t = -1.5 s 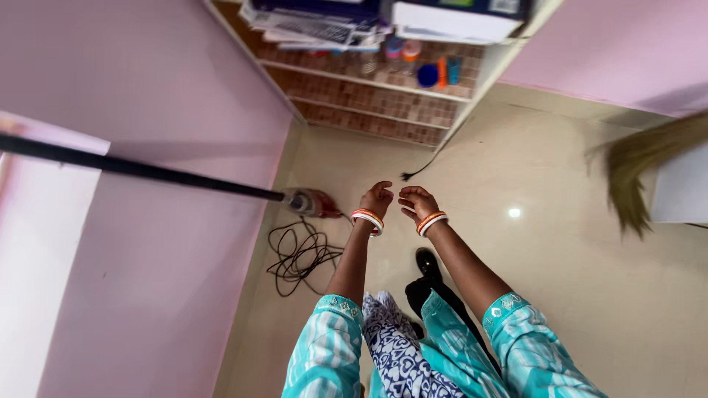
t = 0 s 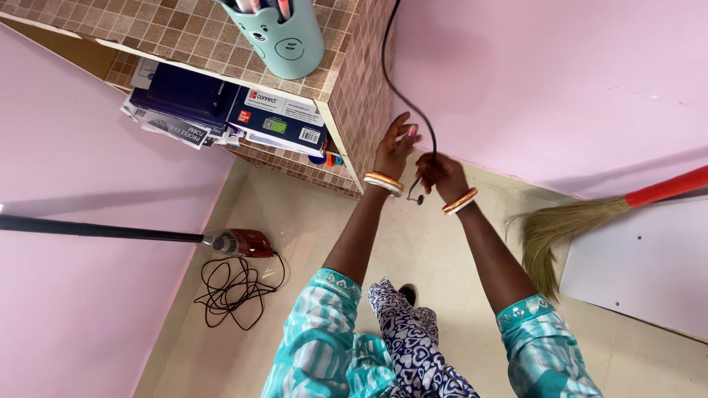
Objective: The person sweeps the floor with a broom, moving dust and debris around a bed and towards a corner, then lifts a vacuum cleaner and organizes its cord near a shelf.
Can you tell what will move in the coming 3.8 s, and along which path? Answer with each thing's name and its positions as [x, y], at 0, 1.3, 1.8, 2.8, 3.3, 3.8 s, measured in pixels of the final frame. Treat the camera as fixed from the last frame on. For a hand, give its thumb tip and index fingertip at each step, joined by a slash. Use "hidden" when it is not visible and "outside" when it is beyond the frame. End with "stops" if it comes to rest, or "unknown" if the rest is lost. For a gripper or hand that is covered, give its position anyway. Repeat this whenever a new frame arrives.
black power cable with plug: [405, 102] [386, 104] [422, 18] outside outside outside
left hand: [408, 128]/[412, 118] [348, 117]/[358, 118] [413, 36]/[396, 11] outside outside outside
right hand: [427, 164]/[421, 165] [408, 155]/[406, 160] [463, 53]/[453, 53] outside outside outside

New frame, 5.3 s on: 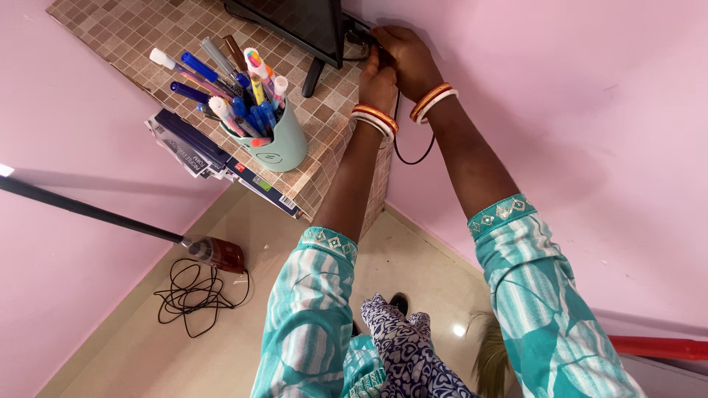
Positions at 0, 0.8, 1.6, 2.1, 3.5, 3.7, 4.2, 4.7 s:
black power cable with plug: [398, 111] [411, 127] stops
grass broom with red handle: [617, 344] [617, 344] [564, 356] outside [333, 363] [291, 352] outside outside
left hand: [393, 72]/[379, 40] [542, 334]/[548, 326] [618, 316]/[611, 323] outside outside outside outside outside
right hand: [382, 54]/[372, 27] [572, 354]/[569, 347] [626, 352]/[590, 335] outside outside outside outside outside

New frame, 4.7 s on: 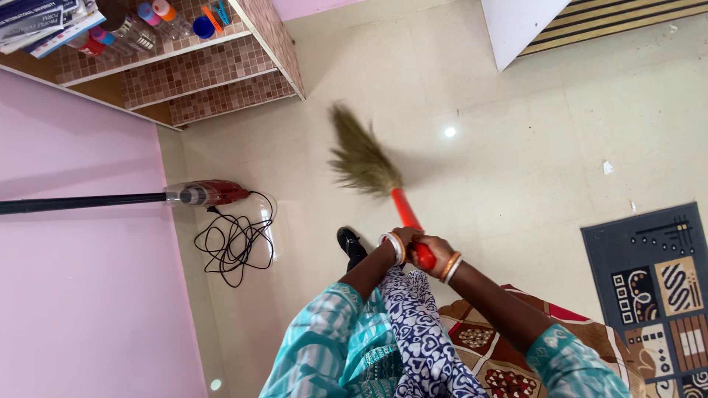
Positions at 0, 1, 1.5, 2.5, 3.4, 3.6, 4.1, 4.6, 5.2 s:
grass broom with red handle: [396, 190] [331, 52] [330, 36] [406, 8] outside outside [393, 16] [412, 4] outside
left hand: [420, 230]/[421, 237] [363, 126]/[364, 127] [353, 119]/[351, 119] [399, 66]/[392, 73] [406, 42]/[399, 50] [373, 62]/[374, 66] [344, 80]/[344, 83] [362, 67]/[365, 68] [356, 78]/[360, 76]
right hand: [415, 236]/[409, 240] [360, 135]/[355, 132] [348, 126]/[348, 123] [384, 68]/[383, 70] [397, 40]/[395, 41] [361, 60]/[360, 59] [333, 81]/[332, 82] [349, 66]/[350, 65] [341, 78]/[348, 72]

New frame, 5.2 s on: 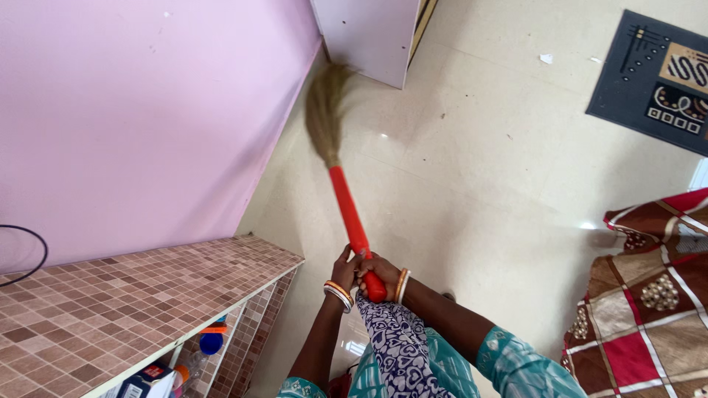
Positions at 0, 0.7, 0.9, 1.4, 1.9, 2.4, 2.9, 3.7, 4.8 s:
grass broom with red handle: [335, 169] [485, 178] [441, 231] [522, 175] [499, 145] [469, 59] [573, 24] [487, 81] [432, 111]
left hand: [366, 249]/[362, 240] [510, 264]/[507, 258] [499, 296]/[497, 293] [548, 227]/[552, 243] [514, 195]/[514, 206] [492, 112]/[491, 126] [512, 133]/[501, 136] [435, 106]/[422, 106] [374, 117]/[371, 126]
right hand: [364, 270]/[361, 258] [517, 293]/[511, 276] [522, 326]/[509, 310] [555, 254]/[555, 255] [521, 211]/[517, 216] [489, 124]/[488, 126] [505, 122]/[502, 122] [419, 99]/[414, 101] [366, 109]/[363, 111]

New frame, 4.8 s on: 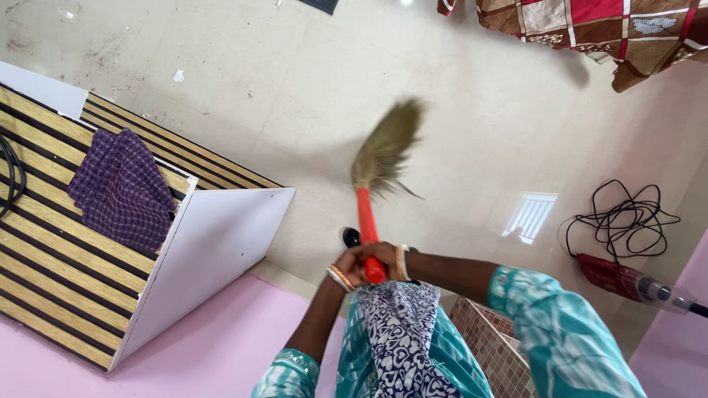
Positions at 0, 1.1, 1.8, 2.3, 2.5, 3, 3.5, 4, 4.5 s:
grass broom with red handle: [363, 190] [469, 76] outside [398, 33] [322, 39] outside outside outside [273, 33]
left hand: [366, 247]/[374, 250] [454, 132]/[458, 139] [378, 69]/[380, 66] [413, 89]/[420, 95] [347, 92]/[357, 94] [281, 9]/[287, 14] [292, 11]/[297, 12] outside outside
right hand: [361, 256]/[361, 259] [443, 125]/[438, 132] [384, 71]/[381, 72] [403, 84]/[400, 89] [342, 92]/[340, 98] outside/[276, 2] [293, 7]/[290, 13] outside outside

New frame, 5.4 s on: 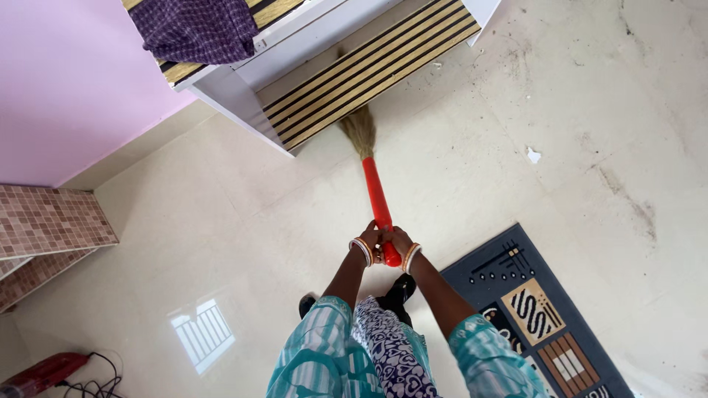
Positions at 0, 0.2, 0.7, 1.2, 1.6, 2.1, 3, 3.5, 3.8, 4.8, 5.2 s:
grass broom with red handle: [368, 160] [366, 175] [372, 142] [378, 137] [397, 146] [450, 131] [463, 208] [502, 201] [421, 266] [397, 244] [439, 179]
left hand: [385, 230]/[379, 221] [417, 241]/[401, 226] [413, 193]/[397, 192] [402, 192]/[391, 187] [412, 221]/[401, 213] [441, 188]/[438, 186] [468, 276]/[465, 285] [521, 315]/[508, 300] [470, 319]/[471, 328] [441, 304]/[437, 297] [442, 246]/[439, 242]
right hand: [382, 238]/[383, 234] [411, 254]/[407, 244] [413, 200]/[409, 202] [406, 201]/[402, 204] [411, 233]/[410, 223] [434, 194]/[432, 193] [463, 288]/[457, 286] [520, 340]/[514, 307] [479, 353]/[471, 340] [452, 335]/[445, 317] [437, 261]/[437, 257]

